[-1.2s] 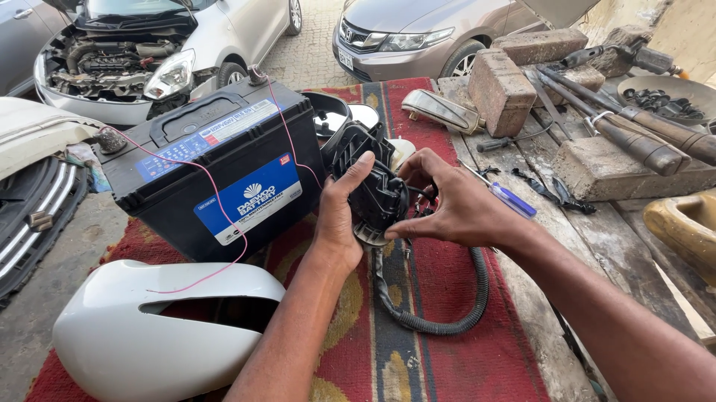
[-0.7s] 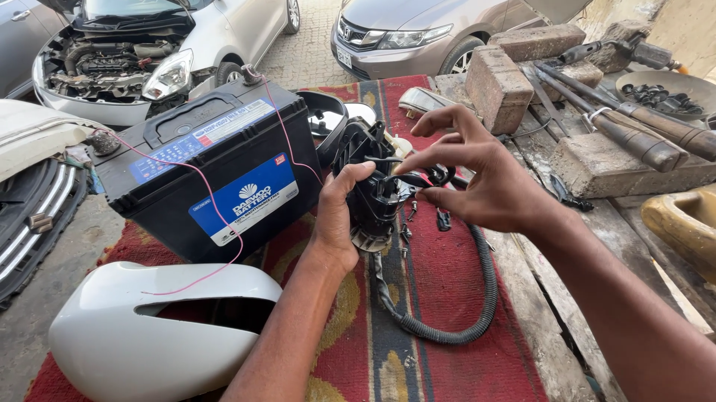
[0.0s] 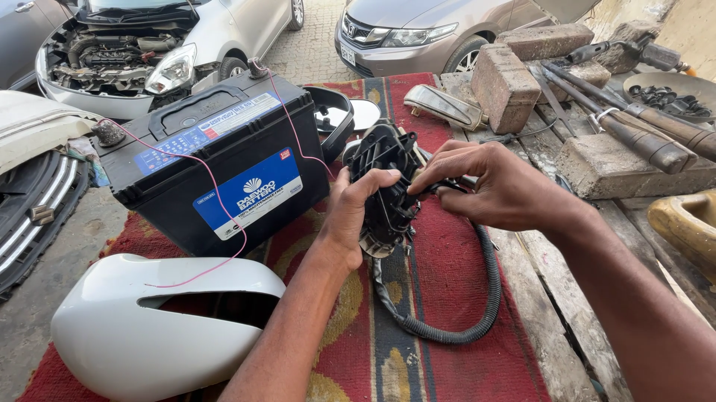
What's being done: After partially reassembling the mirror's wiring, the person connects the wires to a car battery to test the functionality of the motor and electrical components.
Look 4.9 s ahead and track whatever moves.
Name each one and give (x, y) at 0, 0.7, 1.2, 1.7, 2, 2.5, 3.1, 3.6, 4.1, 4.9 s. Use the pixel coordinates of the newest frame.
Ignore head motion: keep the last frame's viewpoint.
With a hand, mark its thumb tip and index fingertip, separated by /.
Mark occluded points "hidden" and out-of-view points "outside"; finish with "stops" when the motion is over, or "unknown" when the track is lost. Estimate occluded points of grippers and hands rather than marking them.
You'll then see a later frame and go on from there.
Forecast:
left hand: (393, 174)/(380, 163) (406, 180)/(391, 171) (397, 179)/(381, 174) (397, 192)/(372, 170) (418, 193)/(388, 163) (408, 189)/(379, 165) (409, 185)/(372, 160) (389, 186)/(372, 182) (386, 164)/(401, 178) (376, 148)/(404, 161)
right hand: (443, 198)/(409, 193) (419, 208)/(424, 214) (409, 196)/(412, 208) (424, 205)/(437, 219) (425, 209)/(437, 223) (423, 211)/(439, 221) (420, 209)/(433, 218) (423, 221)/(420, 215) (407, 221)/(392, 180) (404, 229)/(368, 169)

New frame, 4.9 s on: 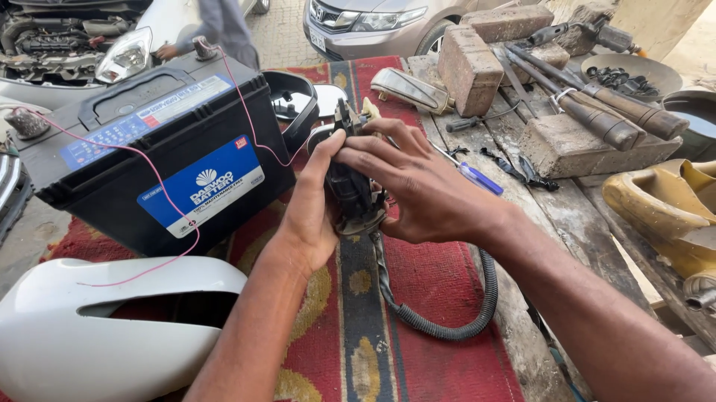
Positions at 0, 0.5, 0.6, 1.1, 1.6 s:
black side mirror mechanism with wiring harness: (355, 176) (348, 181) (349, 180) (340, 167) (318, 145)
left hand: (340, 132)/(371, 145) (330, 137)/(368, 148) (329, 138)/(367, 148) (317, 134)/(366, 151) (280, 131)/(342, 132)
right hand: (373, 215)/(332, 154) (374, 222)/(337, 126) (377, 222)/(337, 129) (408, 125)/(397, 106) (402, 204)/(393, 203)

